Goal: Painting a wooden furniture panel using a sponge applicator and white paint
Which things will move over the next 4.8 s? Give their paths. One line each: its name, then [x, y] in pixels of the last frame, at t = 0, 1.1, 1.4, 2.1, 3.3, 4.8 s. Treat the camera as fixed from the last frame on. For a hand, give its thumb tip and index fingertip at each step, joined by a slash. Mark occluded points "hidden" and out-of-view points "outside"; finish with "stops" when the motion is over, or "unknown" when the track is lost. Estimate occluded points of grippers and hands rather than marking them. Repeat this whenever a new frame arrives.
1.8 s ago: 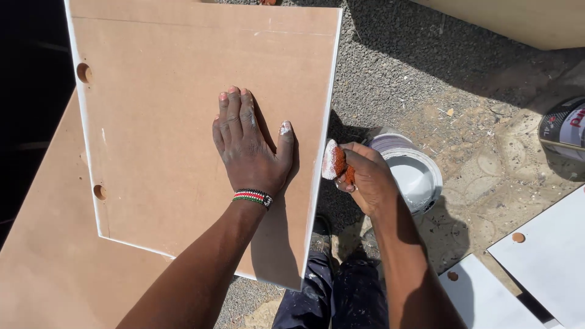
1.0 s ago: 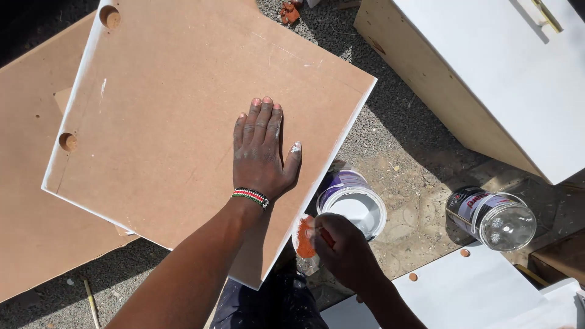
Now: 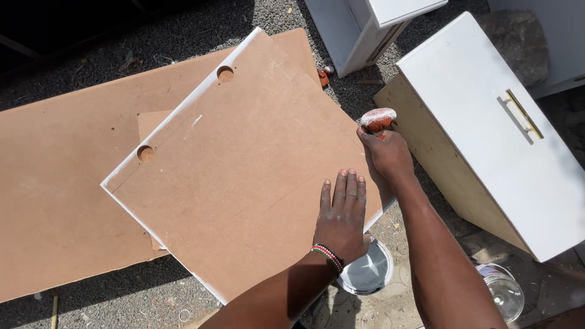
orange sponge applicator with white paint: [378, 121] [372, 270] [368, 285] [358, 263] [345, 254] [407, 275]
wooden door panel with white edges: [245, 166] [347, 218] stops
left hand: [365, 228]/[354, 174] [357, 295]/[356, 289] [364, 301]/[355, 300] [345, 294]/[341, 277] [325, 254]/[322, 254] [345, 262]/[343, 254]
right hand: [363, 128]/[370, 146] [366, 278]/[370, 270] [383, 289]/[367, 288] [355, 264]/[366, 262] [353, 254]/[350, 249] [406, 278]/[396, 266]

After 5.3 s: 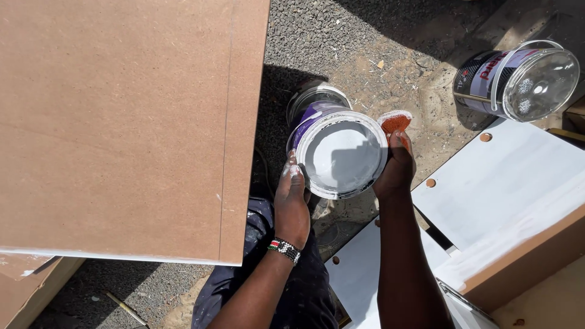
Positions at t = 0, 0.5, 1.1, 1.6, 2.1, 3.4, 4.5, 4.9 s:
orange sponge applicator with white paint: [395, 124] [386, 104] [392, 103] [393, 117] [403, 124] [376, 127] [326, 136] [318, 140]
open purple can of white paint: [338, 151] [333, 135] [332, 136] [344, 155] [350, 159] [330, 130] stops
left hand: [299, 169]/[298, 155] [290, 159]/[294, 152] [292, 158]/[293, 156] [303, 177]/[305, 162] [301, 182]/[304, 166] [292, 159]/[291, 153] [295, 177]/[292, 165] [291, 171]/[293, 158]
right hand: [401, 136]/[388, 128] [394, 115]/[389, 106] [393, 117]/[404, 108] [405, 130]/[390, 126] [405, 141]/[389, 141] [387, 135]/[381, 123] [336, 128]/[331, 129] [330, 140]/[326, 133]

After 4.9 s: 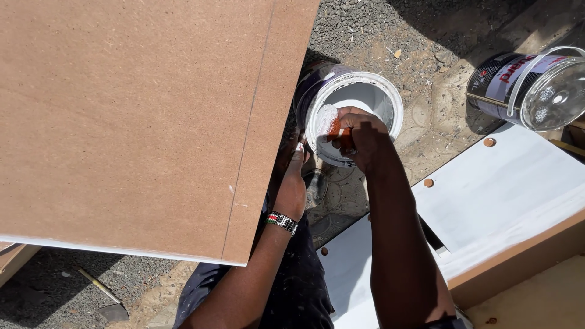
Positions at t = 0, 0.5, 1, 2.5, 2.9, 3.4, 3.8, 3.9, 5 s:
orange sponge applicator with white paint: [332, 125] [336, 125] [342, 131] [365, 164] [302, 182] [284, 148] [255, 297] [262, 282] outside
wooden door panel with white edges: [123, 110] [123, 110] [123, 110] [123, 110] [45, 71] [55, 63] [44, 31] [48, 28] outside
left hand: [299, 157]/[302, 143] [294, 168]/[296, 148] [291, 178]/[298, 149] [332, 233]/[334, 236] [238, 18]/[186, 92] [216, 3]/[174, 85] [211, 5]/[175, 83] [212, 4]/[166, 83] [238, 18]/[169, 97]
right hand: [346, 127]/[341, 118] [351, 117]/[347, 123] [355, 111]/[349, 119] [383, 162]/[353, 142] [315, 183]/[309, 165] [289, 166]/[294, 158] [258, 306]/[263, 283] [263, 292]/[267, 274] outside

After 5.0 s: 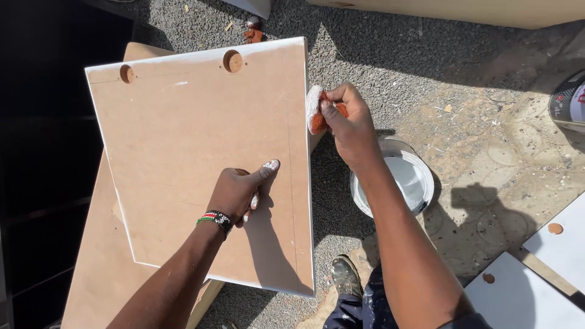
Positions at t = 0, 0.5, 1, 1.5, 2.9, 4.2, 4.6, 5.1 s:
orange sponge applicator with white paint: [319, 111] [316, 32] [322, 88] [325, 258] [322, 210] [348, 273] [327, 245] [321, 218]
wooden door panel with white edges: [208, 164] [216, 174] [214, 176] [209, 175] [211, 163] [193, 153] stops
right hand: [324, 117]/[327, 118] [322, 34]/[326, 36] [330, 84]/[332, 82] [325, 248]/[328, 244] [327, 225]/[330, 216] [350, 279]/[337, 268] [333, 255]/[332, 237] [332, 224]/[333, 213]

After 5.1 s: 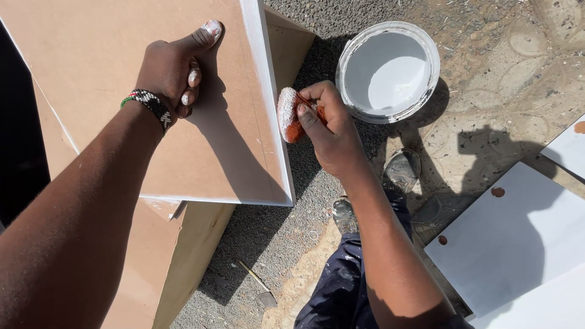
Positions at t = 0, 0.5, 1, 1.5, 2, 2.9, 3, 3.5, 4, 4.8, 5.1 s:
orange sponge applicator with white paint: [292, 115] [307, 210] outside [291, 100] outside outside outside outside [303, 175] [345, 183] [365, 150]
wooden door panel with white edges: [151, 78] [146, 62] [121, 36] [113, 33] [121, 30] [132, 28] [127, 26] [131, 21] [143, 47] [102, 61] [111, 83]
left hand: [216, 24]/[186, 77] [217, 25]/[186, 79] [224, 31]/[206, 85] [227, 38]/[207, 91] [229, 44]/[211, 93] [226, 48]/[209, 94] [224, 47]/[209, 93] [224, 38]/[207, 88] [226, 37]/[204, 88] [195, 24]/[193, 84] [194, 55]/[202, 100]
right hand: [307, 119]/[307, 109] [313, 213]/[315, 203] outside [295, 84]/[300, 78] outside outside outside outside [299, 164]/[304, 176] [348, 162]/[343, 176] [380, 136]/[361, 137]

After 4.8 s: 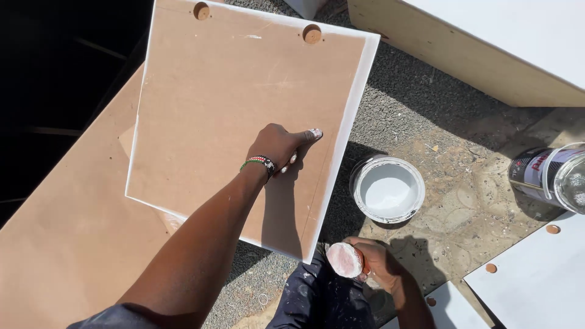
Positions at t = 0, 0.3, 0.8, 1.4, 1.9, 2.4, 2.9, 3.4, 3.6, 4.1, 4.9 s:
orange sponge applicator with white paint: [346, 260] [371, 241] [358, 232] [278, 177] [276, 200] [289, 203] [380, 196] [346, 158] [330, 137] [312, 247] [369, 143]
wooden door panel with white edges: [245, 123] [229, 132] [230, 131] [236, 128] [224, 126] [220, 136] [223, 125] [279, 110] [281, 105] stops
left hand: [318, 132]/[293, 159] [305, 145]/[289, 170] [261, 194]/[255, 209] [258, 192]/[220, 150] [239, 184]/[218, 149] [241, 184]/[223, 150] [301, 159]/[288, 173] [306, 105]/[285, 130] [299, 108]/[279, 130] [295, 109]/[276, 132] [312, 106]/[292, 131]
right hand: [354, 245]/[344, 254] [386, 236]/[369, 230] [364, 234]/[357, 218] [254, 193]/[262, 181] [266, 216]/[274, 198] [276, 211]/[292, 196] [388, 200]/[382, 185] [362, 156]/[349, 148] [349, 136]/[339, 127] [313, 237]/[316, 243] [380, 121]/[363, 133]

